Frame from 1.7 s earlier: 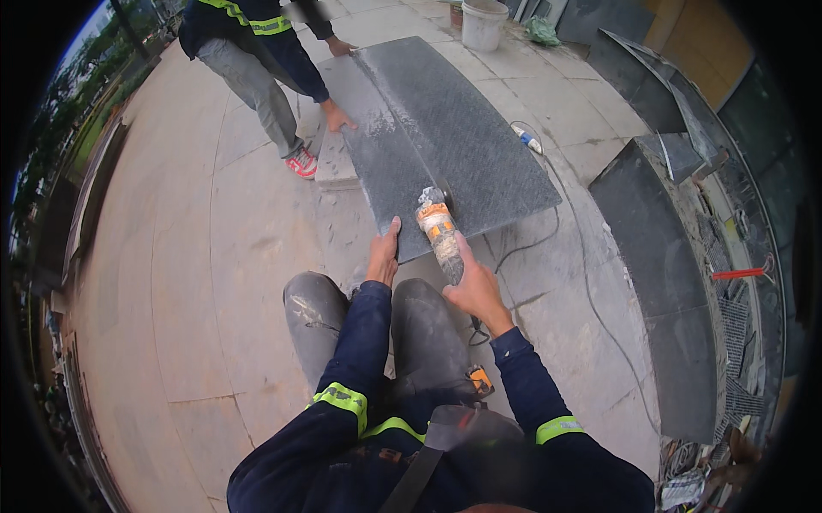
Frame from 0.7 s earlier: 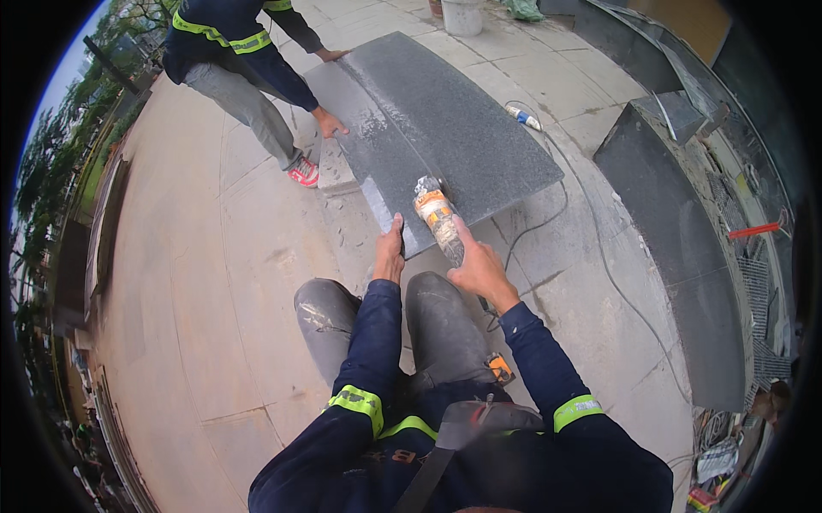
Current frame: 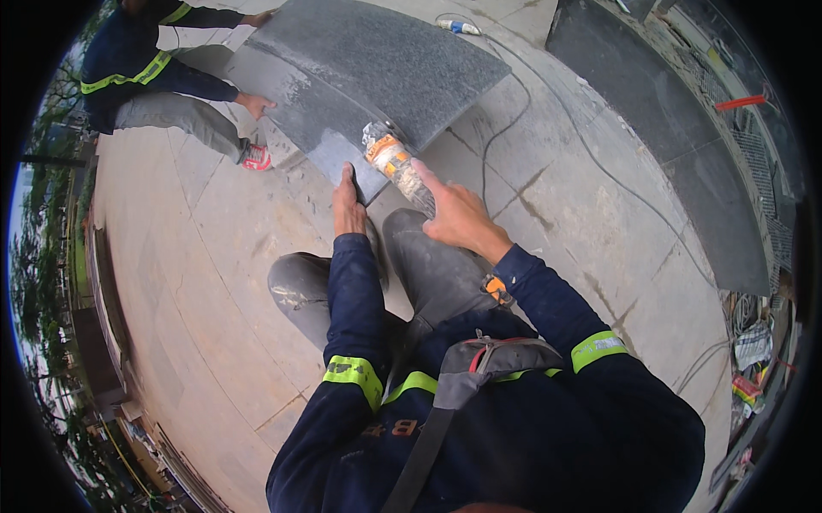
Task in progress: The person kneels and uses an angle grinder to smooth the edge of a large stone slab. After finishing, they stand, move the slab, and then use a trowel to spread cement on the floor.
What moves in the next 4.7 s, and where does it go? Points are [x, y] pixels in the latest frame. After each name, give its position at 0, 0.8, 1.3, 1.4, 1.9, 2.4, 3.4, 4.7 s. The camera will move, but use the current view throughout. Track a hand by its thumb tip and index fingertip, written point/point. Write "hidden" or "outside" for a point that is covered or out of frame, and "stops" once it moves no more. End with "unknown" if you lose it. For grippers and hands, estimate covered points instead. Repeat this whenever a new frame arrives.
orange and white angle grinder: [393, 162] [380, 153] [385, 161] [384, 157] [388, 161] [393, 165] [408, 140] [543, 151]
left hand: [345, 163]/[352, 168] [348, 165]/[350, 170] [349, 165]/[351, 169] [350, 165]/[351, 168] [348, 163]/[352, 167] [347, 164]/[349, 169] [352, 161]/[352, 170] [518, 165]/[518, 158]
right hand: [437, 221]/[422, 161] [422, 204]/[405, 146] [432, 214]/[414, 156] [428, 209]/[411, 151] [434, 214]/[415, 155] [439, 221]/[421, 160] [448, 206]/[445, 137] [532, 228]/[568, 167]

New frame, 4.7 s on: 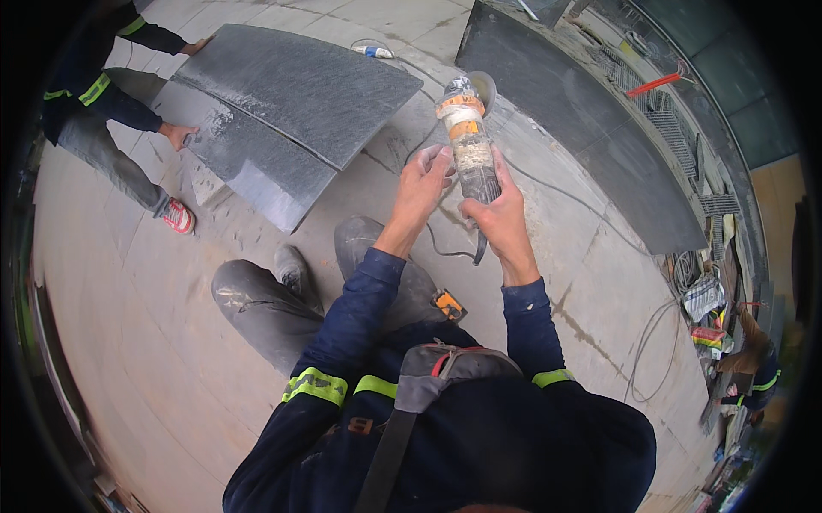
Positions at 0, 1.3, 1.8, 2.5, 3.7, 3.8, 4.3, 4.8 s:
orange and white angle grinder: [469, 133] [535, 172] [544, 189] [574, 265] [608, 309] [606, 303] [614, 292] [569, 302]
blue and white plug with black cord: [381, 53] [381, 53] [379, 50] [380, 147] [454, 189] [480, 197] [592, 239] [477, 216]
blue and white socket with gray cable: [363, 50] [363, 50] [363, 50] [398, 111] [447, 179] stops
left hand: [447, 151]/[444, 150] [425, 138]/[421, 130] [408, 167]/[398, 156] [441, 212]/[440, 205] [507, 204]/[485, 207] [511, 206]/[488, 209] [596, 193]/[573, 200] [535, 202]/[531, 192]
right hand: [468, 202]/[492, 147] [531, 233]/[540, 223] [542, 268]/[553, 263] [558, 317]/[565, 317] [571, 340]/[580, 341] [568, 336]/[577, 337] [574, 328]/[583, 331] [523, 324]/[546, 329]

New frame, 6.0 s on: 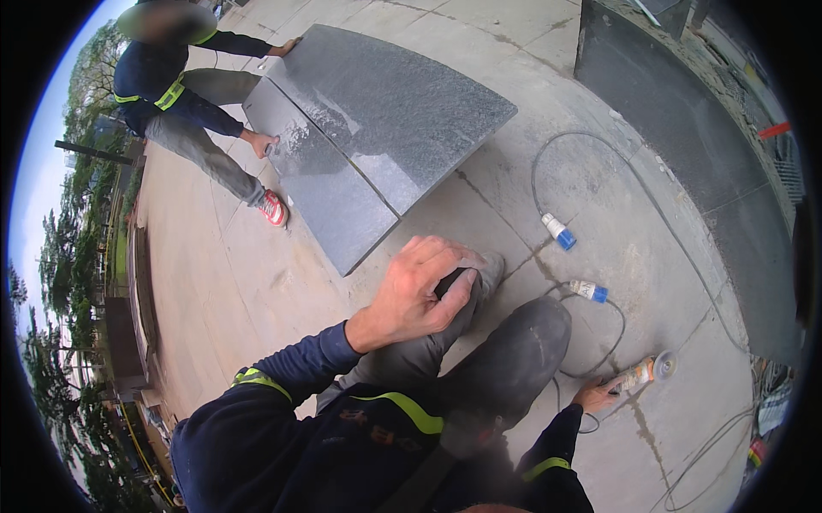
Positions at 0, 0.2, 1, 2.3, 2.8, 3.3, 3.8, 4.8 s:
orange and white angle grinder: [635, 377] [635, 380] [204, 10] [204, 10] [204, 10] [204, 10] [204, 10] hidden
large dark gray stone slab: [392, 109] [392, 109] [392, 109] [353, 80] [363, 91] [358, 92] [356, 79] outside
left hand: [461, 275]/[474, 262] [461, 274]/[474, 259] [493, 283]/[511, 257] [417, 198]/[454, 223] [414, 207]/[455, 244] [409, 235]/[426, 238] [391, 242]/[411, 248] outside
right hand: [603, 377]/[628, 376] [604, 378]/[629, 375] [630, 298]/[648, 280] [454, 18]/[453, 27] [354, 34]/[368, 35] [331, 41]/[346, 51] [345, 34]/[356, 45] outside

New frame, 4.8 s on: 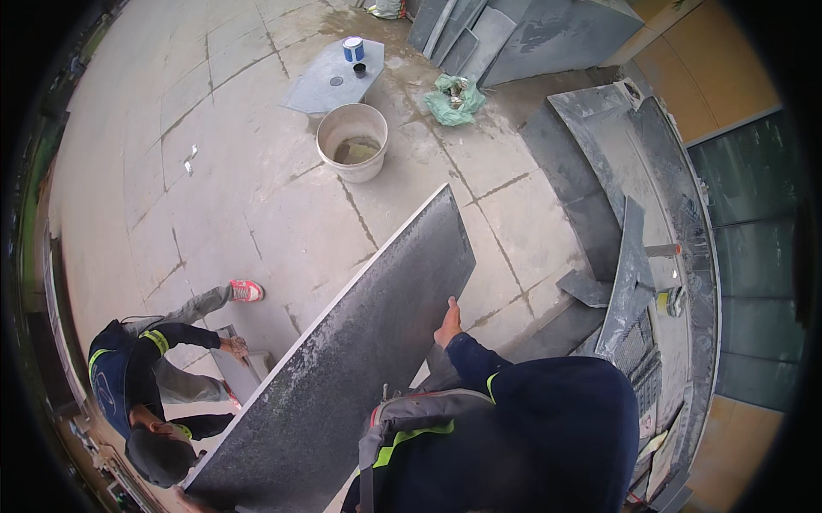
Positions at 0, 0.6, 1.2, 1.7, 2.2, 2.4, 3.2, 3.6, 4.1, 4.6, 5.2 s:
large dark gray stone slab: [353, 359] [392, 80] outside outside outside outside outside outside outside outside outside
left hand: [196, 494]/[179, 481] outside outside outside outside outside outside outside outside outside outside
right hand: [432, 311]/[440, 298] [502, 152]/[491, 145] [460, 59]/[455, 56] [415, 24]/[410, 25] [406, 26]/[400, 30] [406, 29]/[400, 33] [429, 35]/[417, 41] [462, 7]/[457, 10] [472, 24]/[467, 26] [472, 7]/[464, 11] [455, 11]/[448, 7]

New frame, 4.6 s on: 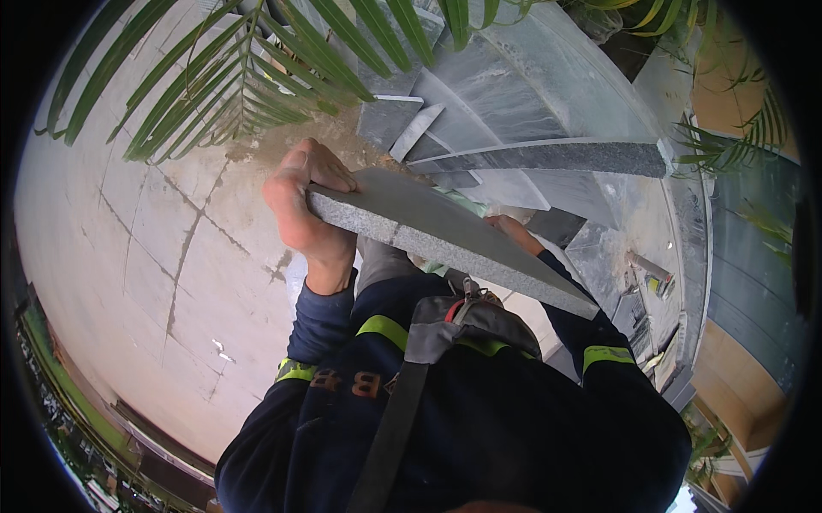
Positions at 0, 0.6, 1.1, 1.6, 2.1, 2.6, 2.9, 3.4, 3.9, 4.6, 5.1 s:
large dark gray stone slab: [430, 231] [421, 148] [470, 102] [458, 110] hidden hidden hidden hidden hidden hidden hidden
left hand: [287, 166]/[329, 188] [360, 48]/[367, 48] outside [446, 10]/[425, 5] [528, 222]/[515, 217] [572, 261]/[566, 259] [596, 310]/[591, 307] [603, 351]/[599, 348] [605, 340]/[600, 336] [634, 296]/[627, 287] [631, 277]/[627, 273]
right hand: [494, 217]/[478, 222] [458, 188]/[445, 184] [519, 269]/[515, 263] [446, 355]/[439, 350] [481, 386]/[482, 378] [438, 369]/[435, 367] [498, 399]/[497, 394] [510, 399]/[510, 395] [560, 415]/[558, 411] [582, 386]/[579, 381] [599, 375]/[597, 374]

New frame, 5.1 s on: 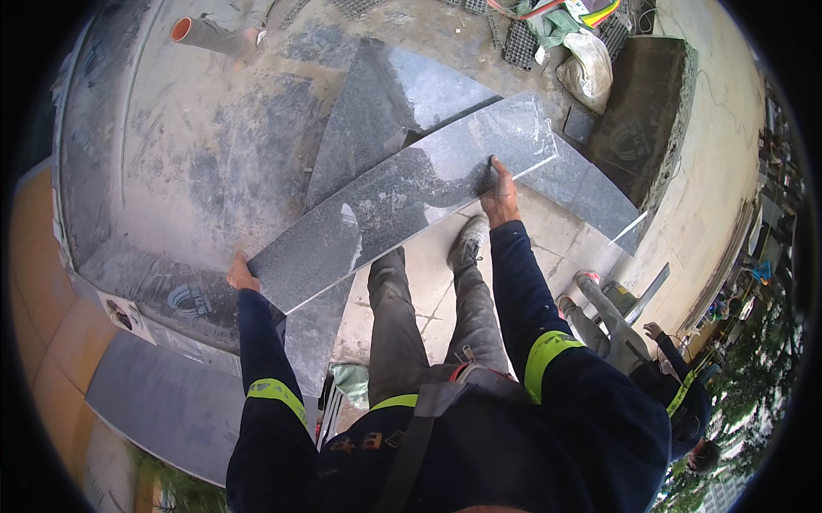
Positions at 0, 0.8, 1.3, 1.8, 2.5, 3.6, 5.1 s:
long narrow gray stone slab: [401, 199] [380, 186] [372, 182] [455, 192] stops
left hand: [240, 253]/[243, 255] [245, 282]/[238, 279] [284, 253]/[274, 254] [485, 258]/[479, 251] [537, 288]/[531, 290] [621, 294]/[614, 291] [709, 107]/[704, 108]
right hand: [493, 159]/[490, 158] [443, 160]/[450, 167] [512, 317]/[514, 305] [493, 382]/[489, 379] [565, 373]/[561, 368] [696, 284]/[692, 281] [744, 90]/[738, 87]

